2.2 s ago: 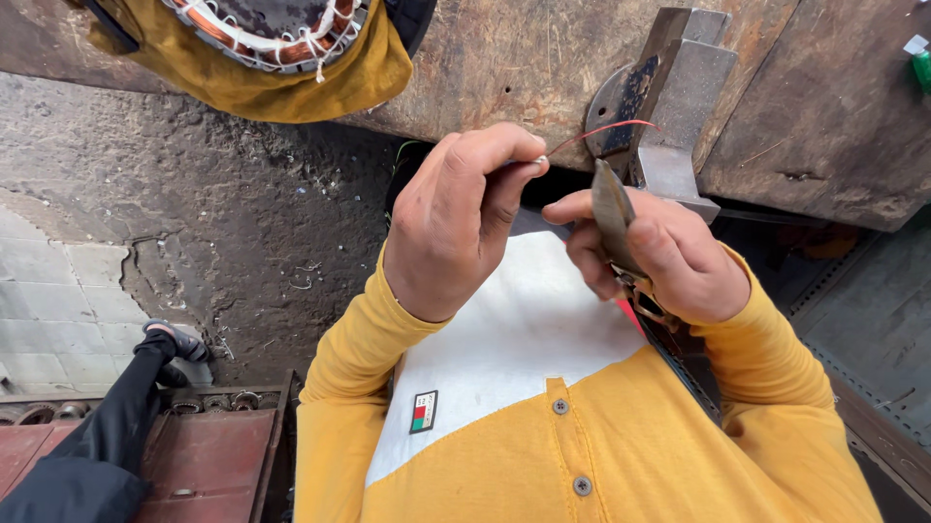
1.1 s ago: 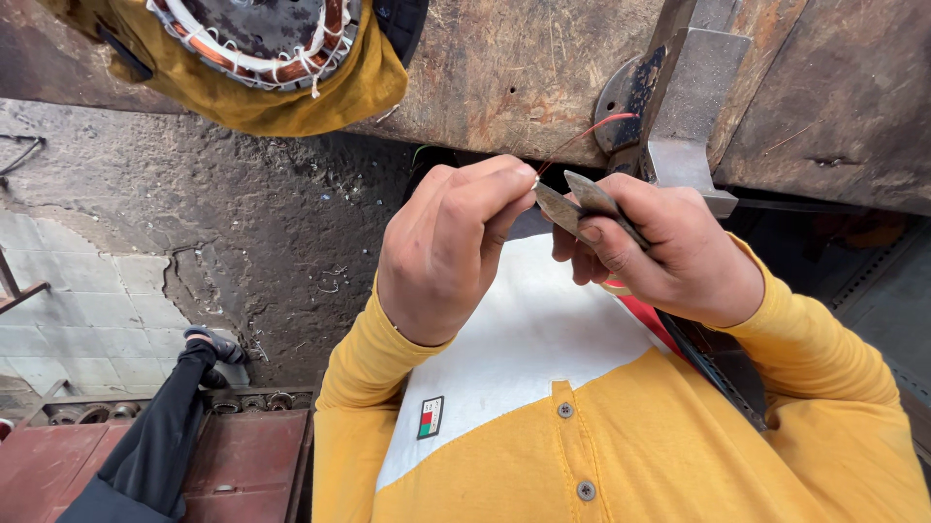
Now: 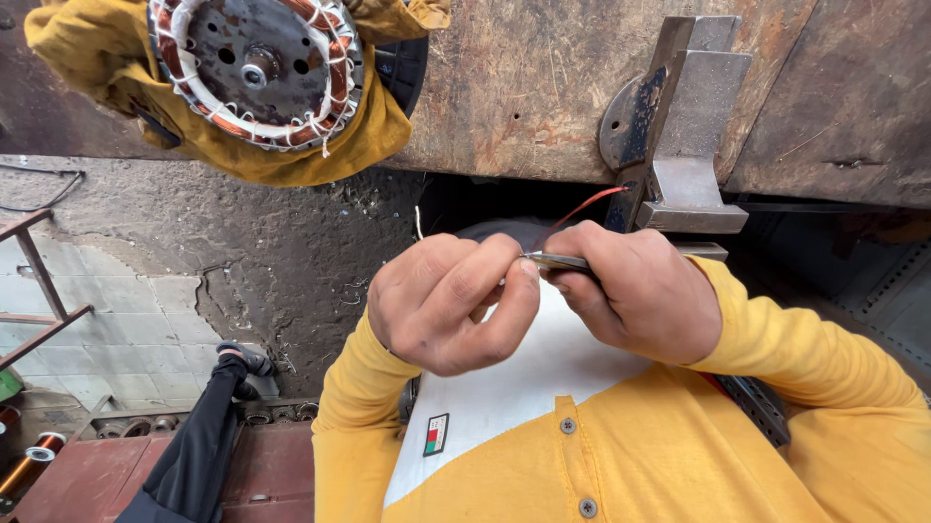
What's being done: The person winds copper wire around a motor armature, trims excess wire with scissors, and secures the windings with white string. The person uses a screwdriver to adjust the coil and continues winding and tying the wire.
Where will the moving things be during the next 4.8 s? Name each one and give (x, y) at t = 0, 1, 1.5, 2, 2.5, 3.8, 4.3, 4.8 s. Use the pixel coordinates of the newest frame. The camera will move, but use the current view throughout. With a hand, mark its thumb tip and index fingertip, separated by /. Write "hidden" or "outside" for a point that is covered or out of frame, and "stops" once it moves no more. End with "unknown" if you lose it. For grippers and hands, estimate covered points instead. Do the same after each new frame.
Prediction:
brass-handled scissors: (575, 264) (799, 287) outside outside outside outside stops
thin red wire: (582, 206) (694, 217) (866, 217) (802, 115) (671, 217) (107, 154) hidden hidden
copper-wound motor armature with shaft: (256, 61) (256, 61) (256, 61) (256, 61) (256, 61) (256, 61) (256, 61) outside
mustard yellow cloth: (240, 131) (240, 131) (240, 131) (240, 131) (240, 131) (240, 131) (240, 131) outside
short white string: (419, 222) hidden hidden (708, 39) (708, 39) hidden hidden hidden
left hand: (504, 255)/(528, 270) (548, 141)/(552, 128) outside (709, 167)/(704, 153) (621, 219)/(612, 212) (205, 159)/(193, 140) (138, 128)/(6, 80) (269, 95)/outside
right hand: (558, 280)/(553, 258) (730, 224)/(723, 213) outside outside (873, 12)/outside outside (325, 62)/outside (250, 114)/outside

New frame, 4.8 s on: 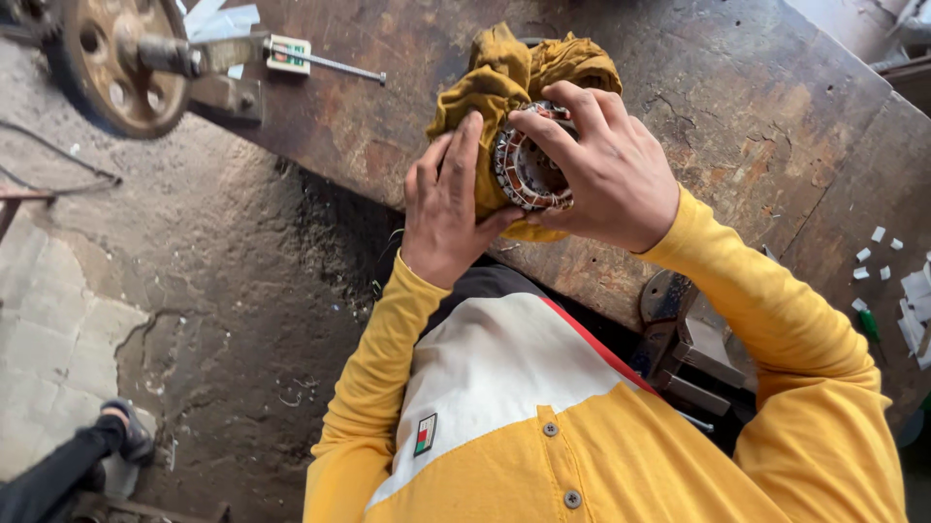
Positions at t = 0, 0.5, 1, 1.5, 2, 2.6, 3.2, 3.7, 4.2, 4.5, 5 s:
copper-wound motor armature with shaft: (541, 157) (637, 162) (620, 216) (530, 148) (536, 158) (530, 153) (542, 150) (550, 158) (552, 156) (554, 160) (550, 149)
mustard yellow cloth: (509, 116) (512, 140) (528, 117) stops
left hand: (526, 219)/(473, 126) (502, 226)/(456, 123) (559, 226)/(563, 133) (550, 155)/(553, 130) (555, 166)/(557, 140) (537, 205)/(531, 162) (534, 195)/(535, 160) (546, 207)/(538, 184) (550, 200)/(552, 169) (546, 202)/(550, 174) (550, 203)/(540, 161)
right hand: (533, 223)/(519, 113) (625, 209)/(676, 78) (715, 241)/(645, 164) (624, 177)/(619, 148) (611, 170)/(609, 158) (561, 199)/(564, 172) (561, 202)/(566, 160) (570, 204)/(571, 181) (563, 208)/(570, 175) (566, 201)/(577, 179) (563, 205)/(582, 139)

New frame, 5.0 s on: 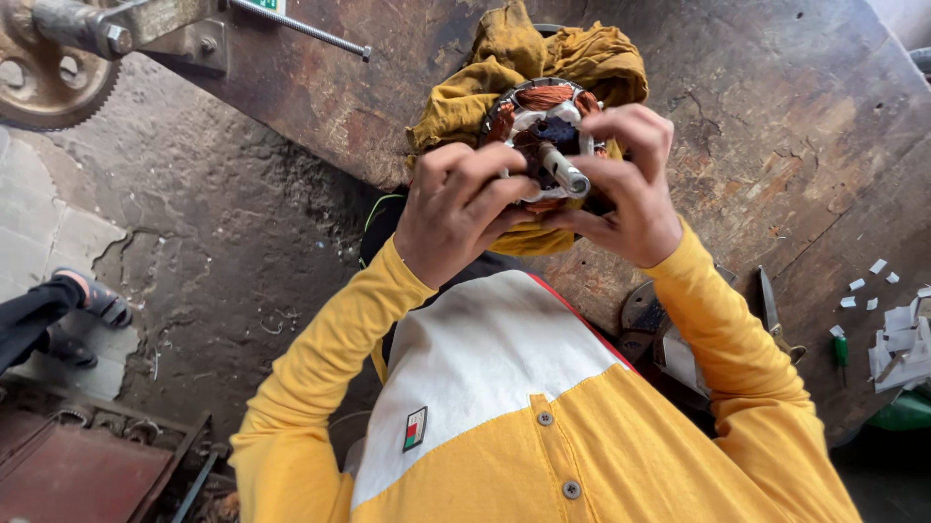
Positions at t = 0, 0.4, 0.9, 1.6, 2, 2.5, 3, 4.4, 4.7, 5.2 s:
copper-wound motor armature with shaft: (544, 142) (524, 138) (520, 134) (519, 133) (528, 139) (538, 142) (543, 141) stops
left hand: (529, 216)/(523, 173) (435, 121)/(441, 35) (548, 223)/(525, 175) (547, 196)/(519, 163) (549, 200)/(530, 172) (545, 207)/(559, 179) (555, 205)/(549, 170) stops
right hand: (544, 220)/(578, 154) (605, 161)/(603, 68) (577, 208)/(564, 158) (588, 181)/(571, 154) (592, 184)/(571, 148) (618, 177)/(572, 151) (624, 183)/(587, 150) (597, 213)/(605, 146) (605, 215)/(613, 176) (624, 196)/(598, 168)

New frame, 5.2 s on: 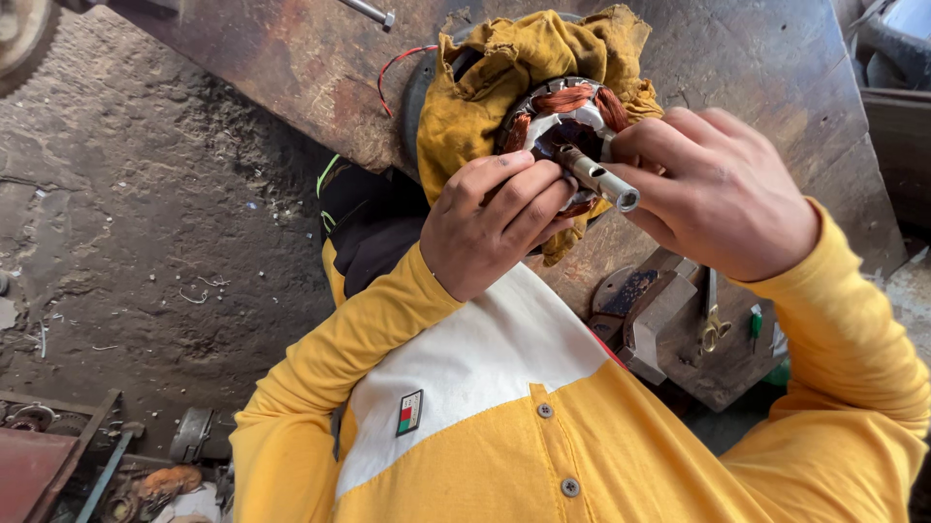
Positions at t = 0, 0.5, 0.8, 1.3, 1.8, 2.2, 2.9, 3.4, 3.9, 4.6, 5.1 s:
copper-wound motor armature with shaft: (567, 144) (568, 141) (565, 139) (567, 142) (573, 158) (569, 162) (621, 161) (607, 183) (533, 199) (501, 191) (499, 190)
green-handled screwdriver: (755, 327) hidden hidden hidden hidden hidden hidden hidden hidden (743, 328) (739, 348)
left hand: (570, 212)/(569, 177) (561, 207)/(571, 179) (546, 198)/(577, 174) (553, 206)/(570, 186) (520, 230)/(495, 196) (536, 232)/(571, 212) (587, 246)/(619, 224) (581, 255)/(597, 212) (552, 278)/(461, 185) (533, 256)/(483, 175) (531, 250)/(487, 177)
right hand: (632, 206)/(614, 176) (628, 214)/(601, 156) (641, 205)/(610, 162) (636, 200)/(606, 168) (646, 201)/(612, 170) (620, 197)/(621, 180) (777, 297)/(791, 288) (816, 347)/(852, 335) (836, 325)/(840, 319) (676, 295)/(642, 281) (673, 285)/(642, 296)

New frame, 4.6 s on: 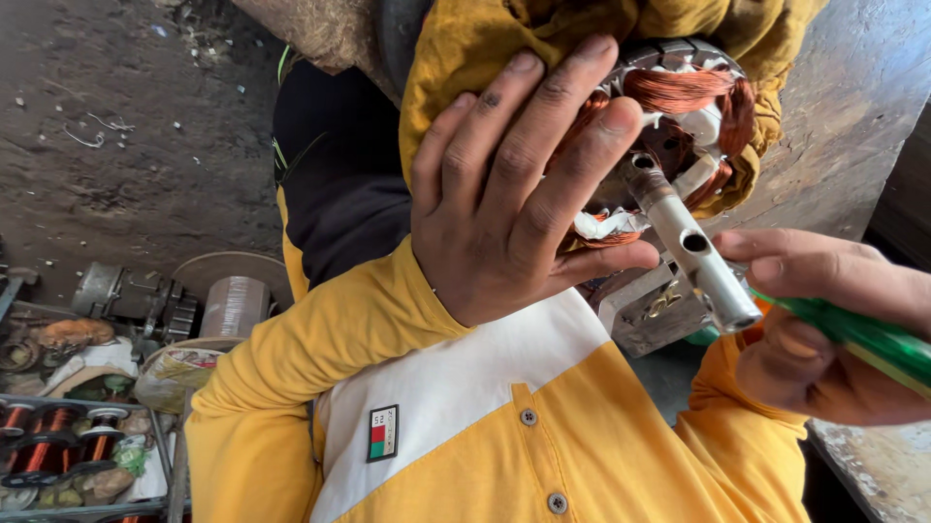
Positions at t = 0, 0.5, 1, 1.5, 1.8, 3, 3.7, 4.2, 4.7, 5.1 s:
copper-wound motor armature with shaft: (647, 145) (640, 141) (648, 142) (646, 103) (635, 88) (616, 77) (605, 36) outside outside outside
green-handled screwdriver: (815, 317) (801, 337) (805, 326) (850, 248) (730, 205) (825, 296) (700, 75) (653, 63) (715, 67) (718, 37)
left hand: (661, 252)/(618, 111) (658, 241)/(622, 114) (664, 246)/(639, 146) (635, 214)/(644, 170) (620, 205)/(654, 176) (493, 172)/(559, 161) outside outside outside outside
right hand: (773, 284)/(727, 257) (780, 276)/(716, 270) (770, 287)/(730, 253) (812, 254)/(831, 194) (716, 200)/(699, 156) (920, 337)/(834, 254) (605, 55)/outside (625, 19)/outside (636, 27)/outside outside

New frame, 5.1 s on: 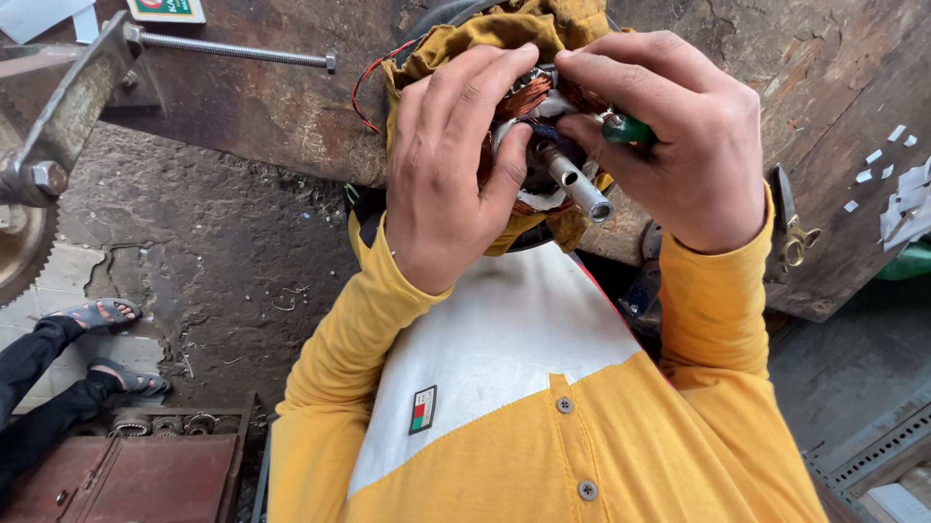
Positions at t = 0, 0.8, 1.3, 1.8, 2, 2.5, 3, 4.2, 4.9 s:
copper-wound motor armature with shaft: (541, 142) (526, 146) (528, 146) (534, 142) (533, 137) (537, 134) (548, 134) (533, 157) (554, 162)
green-handled screwdriver: (623, 129) (598, 141) (596, 148) (604, 152) (663, 143) (609, 155) (723, 200) (571, 245) (553, 253)
left hand: (519, 131)/(518, 65) (516, 127)/(516, 58) (532, 104)/(521, 52) (534, 103)/(520, 43) (521, 129)/(500, 42) (499, 130)/(515, 47) (521, 199)/(512, 113) (502, 227)/(505, 201) (516, 163)/(535, 84)
right hand: (576, 120)/(577, 67) (555, 100)/(563, 61) (561, 112)/(568, 65) (565, 114)/(585, 57) (605, 105)/(616, 55) (585, 123)/(597, 68) (621, 171)/(671, 97) (531, 233)/(540, 189) (522, 226)/(533, 195)

